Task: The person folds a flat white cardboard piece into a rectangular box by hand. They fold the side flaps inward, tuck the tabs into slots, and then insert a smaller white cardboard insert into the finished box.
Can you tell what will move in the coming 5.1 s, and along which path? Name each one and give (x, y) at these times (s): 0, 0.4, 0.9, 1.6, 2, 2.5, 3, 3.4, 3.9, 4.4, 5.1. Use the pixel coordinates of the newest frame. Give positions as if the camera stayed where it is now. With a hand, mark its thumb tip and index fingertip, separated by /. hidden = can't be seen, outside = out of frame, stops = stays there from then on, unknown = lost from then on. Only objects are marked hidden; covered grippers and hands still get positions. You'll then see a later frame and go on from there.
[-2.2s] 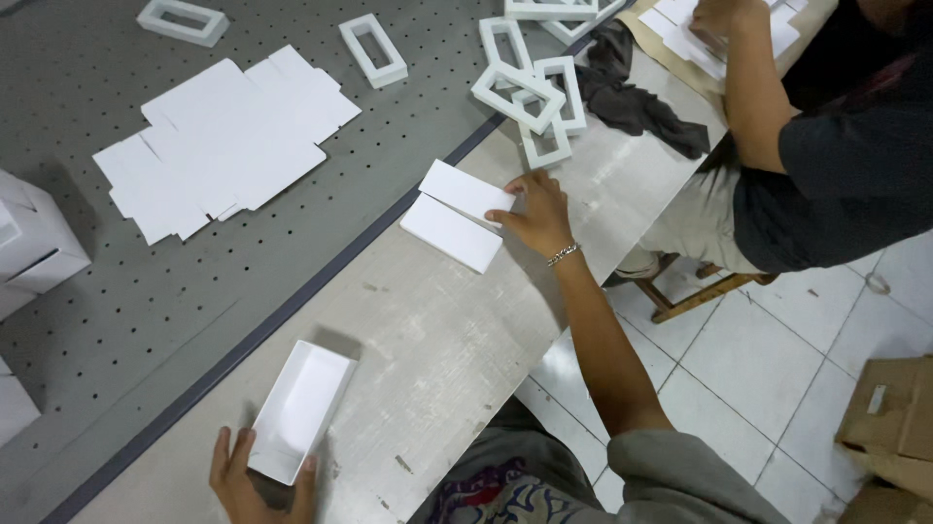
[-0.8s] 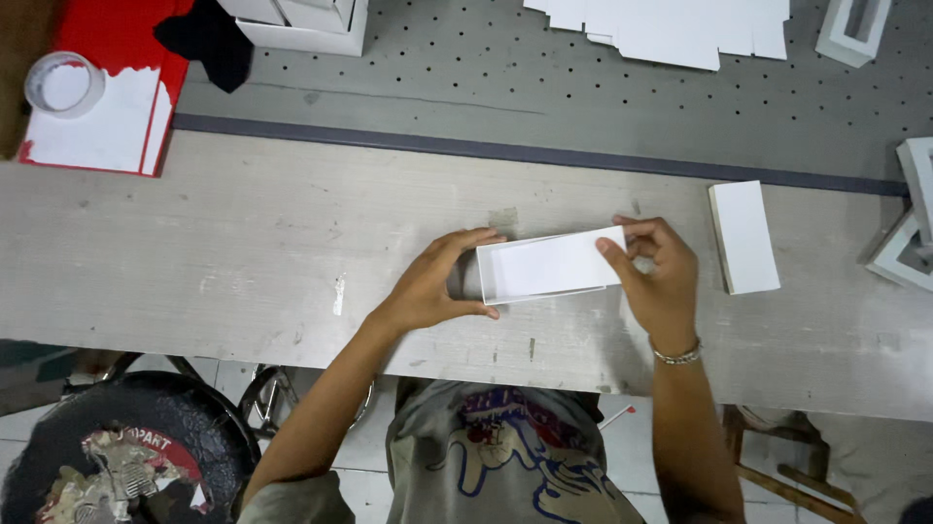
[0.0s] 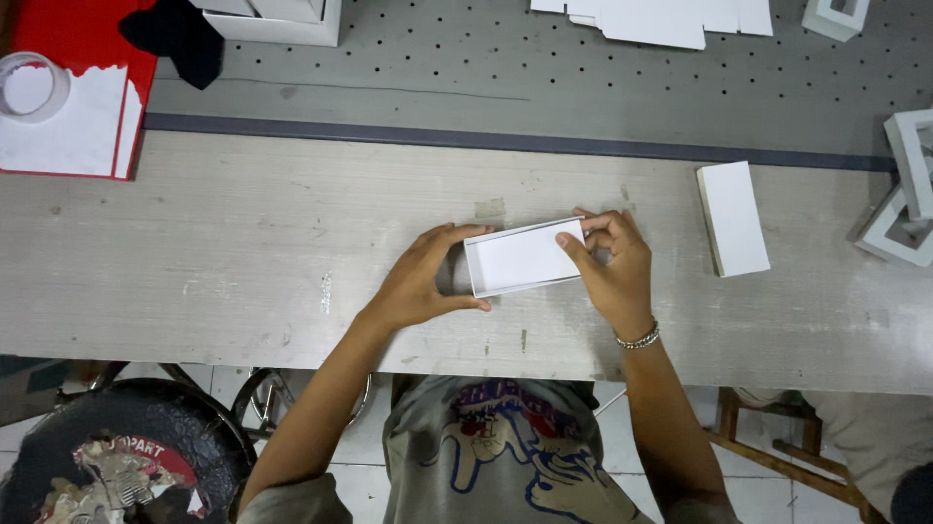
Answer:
white open cardboard box: (526, 258) (526, 257) (520, 254) (525, 256) (522, 254) (513, 262) (518, 260) (517, 260) (497, 254) (513, 261) (517, 264)
white rectangular card insert: (528, 258) (528, 257) (531, 257) (550, 253) (541, 252) (510, 264) (521, 260) (518, 263) (498, 258) (514, 266) (518, 268)
white foam frame insert: (897, 229) (897, 229) (897, 229) (897, 229) (897, 229) (897, 229) (897, 229) (897, 229) (895, 220) (888, 276) outside
left hand: (486, 315)/(483, 229) (491, 314)/(487, 232) (526, 339)/(536, 283) (556, 353)/(565, 276) (573, 347)/(569, 274) (493, 302)/(496, 229) (488, 298)/(486, 196) (494, 298)/(483, 211) (481, 290)/(471, 209) (496, 300)/(489, 217) (490, 302)/(496, 226)
right hand: (561, 235)/(579, 232) (558, 236)/(577, 237) (552, 241)/(573, 240) (596, 239)/(574, 234) (591, 248)/(568, 245) (535, 311)/(540, 284) (463, 334)/(459, 264) (662, 206)/(668, 182) (848, 227)/(879, 243) outside outside

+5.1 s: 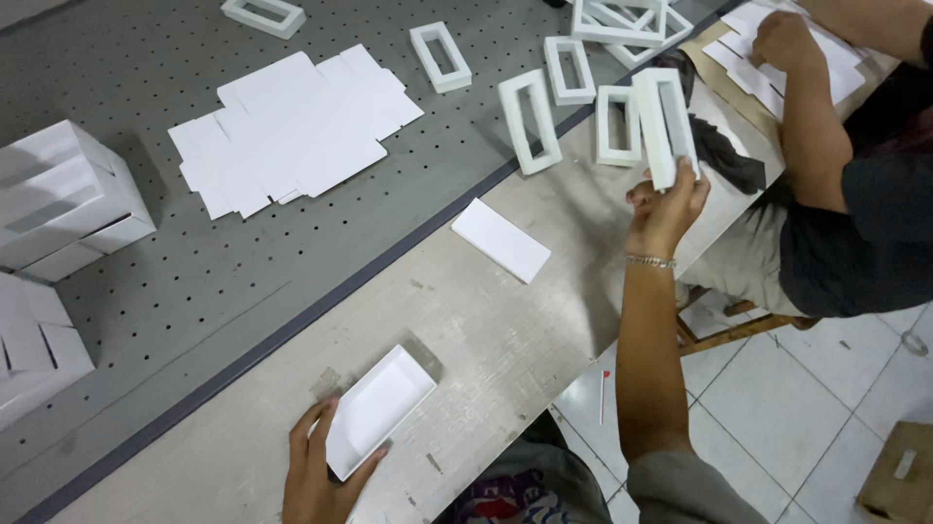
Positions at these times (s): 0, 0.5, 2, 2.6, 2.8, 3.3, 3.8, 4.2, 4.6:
white open cardboard box: (379, 410) (366, 409) (366, 420) (371, 406) (375, 405) (375, 401) (377, 406) (374, 386) (380, 384)
white rectangular card insert: (382, 413) (387, 400) (359, 415) (367, 407) (371, 406) (370, 404) (374, 410) (371, 392) (375, 390)
white foam frame insert: (665, 128) (429, 381) (364, 414) (372, 405) (377, 404) (376, 401) (377, 406) (374, 386) (380, 384)
left hand: (385, 458)/(336, 400) (403, 476)/(319, 403) (329, 472)/(305, 432) (344, 463)/(330, 437) (354, 460)/(338, 435) (348, 453)/(338, 437) (363, 446)/(345, 406) (363, 481)/(360, 436) (370, 469)/(365, 429)
right hand: (685, 161)/(679, 172) (463, 344)/(451, 325) (423, 403)/(386, 357) (409, 385)/(383, 369) (410, 383)/(385, 374) (402, 386)/(381, 372) (426, 438)/(404, 428) (439, 401)/(406, 393) (432, 389)/(415, 391)

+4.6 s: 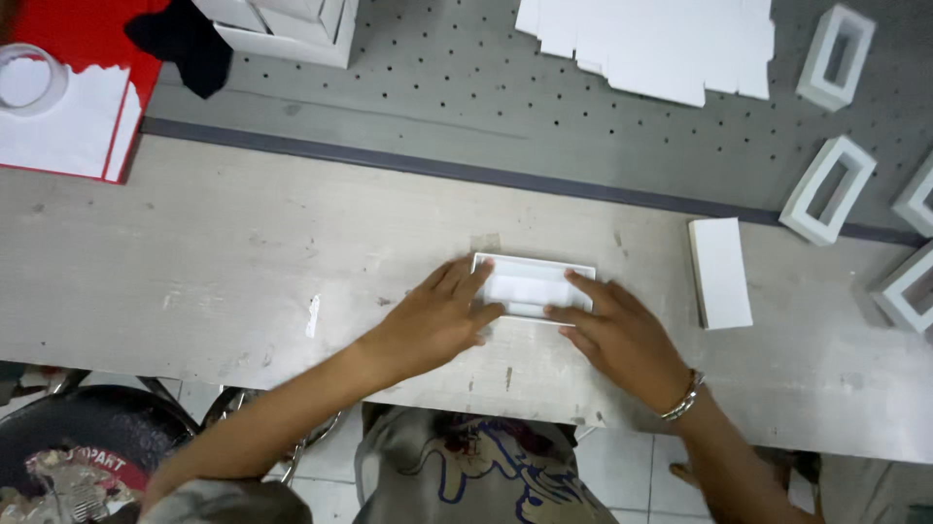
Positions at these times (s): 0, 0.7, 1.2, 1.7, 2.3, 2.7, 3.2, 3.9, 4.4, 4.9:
white open cardboard box: (532, 288) (470, 275) (481, 229) (464, 106) outside (416, 2) stops
white rectangular card insert: (529, 290) (469, 277) (477, 228) hidden hidden hidden hidden hidden hidden hidden
white foam frame insert: (532, 288) (470, 274) (482, 227) (470, 104) outside stops
flat white die-cut cardboard blank: (647, 36) (647, 36) (647, 36) (647, 36) (647, 36) (647, 36) (647, 36) (647, 36) outside outside
left hand: (476, 340)/(497, 310) (453, 304)/(459, 260) (440, 271)/(451, 176) (388, 171)/(377, 117) (407, 177)/(408, 134) (409, 175)/(410, 137) (409, 174)/(410, 137) (438, 197)/(438, 159) (418, 174)/(422, 151) (421, 180)/(420, 149)
right hand: (566, 332)/(549, 319) (526, 308)/(518, 282) (521, 278)/(528, 259) (501, 160)/(504, 144) (449, 26)/outside (441, 24)/outside (441, 116)/(489, 48) (682, 221)/(698, 204) (649, 69)/(639, 57) (769, 94)/(778, 88)

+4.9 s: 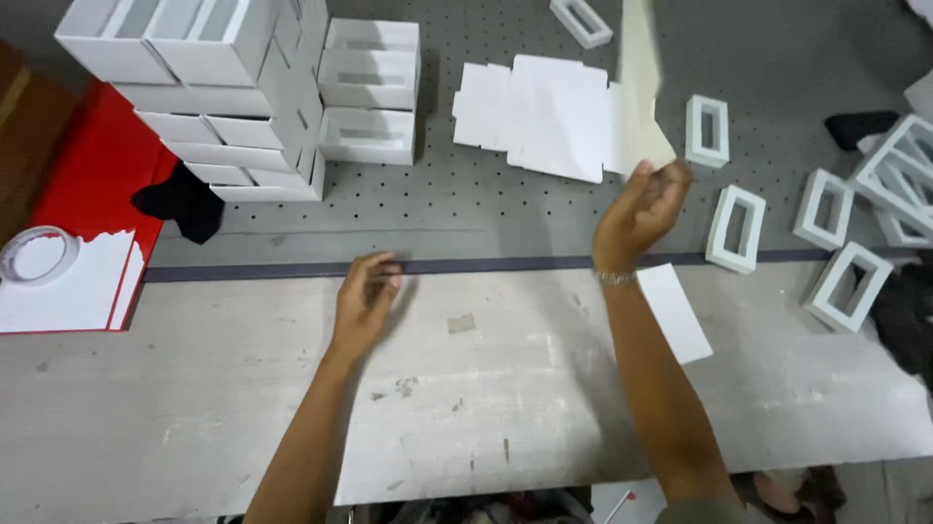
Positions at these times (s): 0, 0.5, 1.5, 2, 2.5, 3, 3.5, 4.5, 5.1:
flat white die-cut cardboard blank: (641, 87) (503, 272) (480, 329) (478, 326) (478, 325) (477, 326) (478, 327) (476, 325) (477, 334)
left hand: (395, 277)/(391, 252) (479, 380)/(491, 313) (426, 389)/(446, 368) (442, 343)/(427, 295) (500, 425)/(485, 344) (454, 358)/(464, 347) (443, 412)/(454, 398) (489, 480)/(480, 378) (465, 400)/(462, 367)
right hand: (647, 169)/(653, 164) (533, 359)/(535, 347) (554, 378)/(520, 359) (518, 342)/(546, 284) (483, 410)/(483, 345) (524, 353)/(531, 336) (526, 408)/(510, 393) (483, 456)/(485, 378) (508, 396)/(499, 366)

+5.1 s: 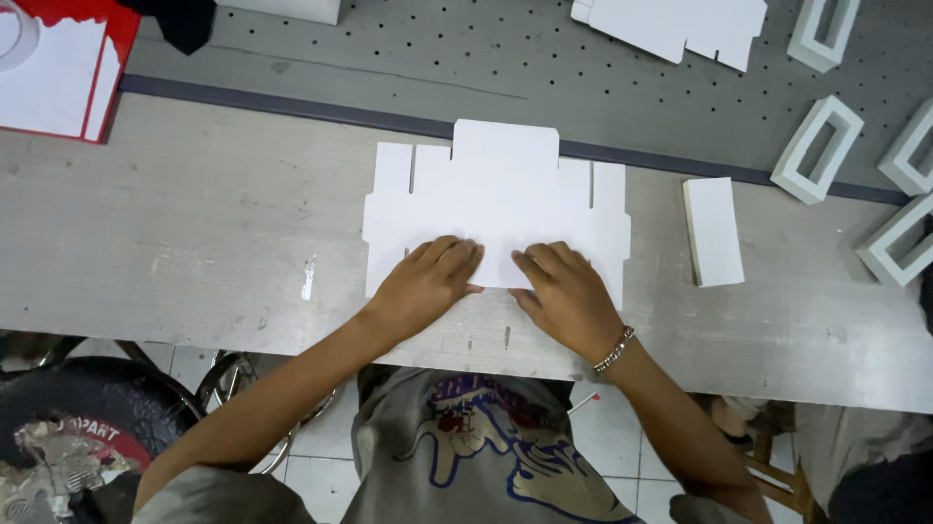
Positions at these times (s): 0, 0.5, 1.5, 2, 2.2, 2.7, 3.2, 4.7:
flat white die-cut cardboard blank: (499, 223) (495, 221) (496, 222) (494, 226) (488, 259) (543, 156) (502, 182) (506, 205)
left hand: (475, 288)/(478, 254) (463, 262)/(480, 253) (521, 319)/(513, 191) (495, 268)/(510, 234) (484, 305)/(521, 293) (395, 227)/(407, 222) (452, 266)/(483, 232) (516, 317)/(497, 215)
right hand: (520, 292)/(515, 260) (521, 265)/(518, 254) (478, 292)/(509, 187) (549, 224)/(517, 217) (567, 194)/(568, 153) (642, 156)/(646, 134) (541, 308)/(523, 327) (496, 289)/(520, 231)

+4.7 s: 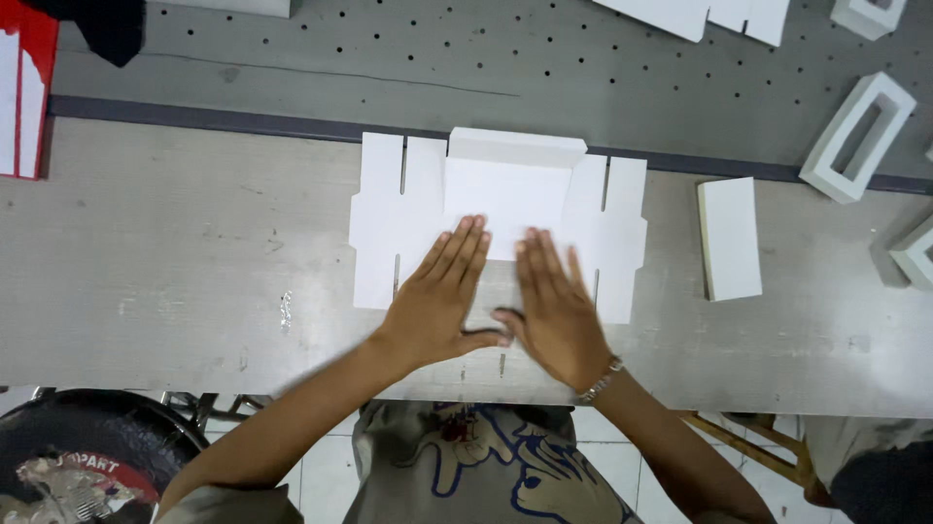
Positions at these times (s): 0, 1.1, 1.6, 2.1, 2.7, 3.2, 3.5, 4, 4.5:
flat white die-cut cardboard blank: (499, 221) (498, 231) (503, 217) (500, 217) (497, 220) (496, 221) (495, 217) (495, 220) (480, 282)
left hand: (512, 348)/(489, 236) (444, 328)/(461, 302) (460, 284)/(485, 281) (502, 390)/(504, 276) (472, 290)/(480, 264) (467, 236)/(507, 209) (470, 238)/(512, 209) (524, 309)/(504, 194) (462, 309)/(480, 288)
right hand: (491, 312)/(516, 247) (547, 327)/(525, 305) (533, 277)/(534, 271) (485, 344)/(502, 274) (516, 293)/(513, 254) (523, 244)/(516, 206) (513, 241)/(509, 199) (494, 298)/(505, 190) (530, 243)/(571, 155)

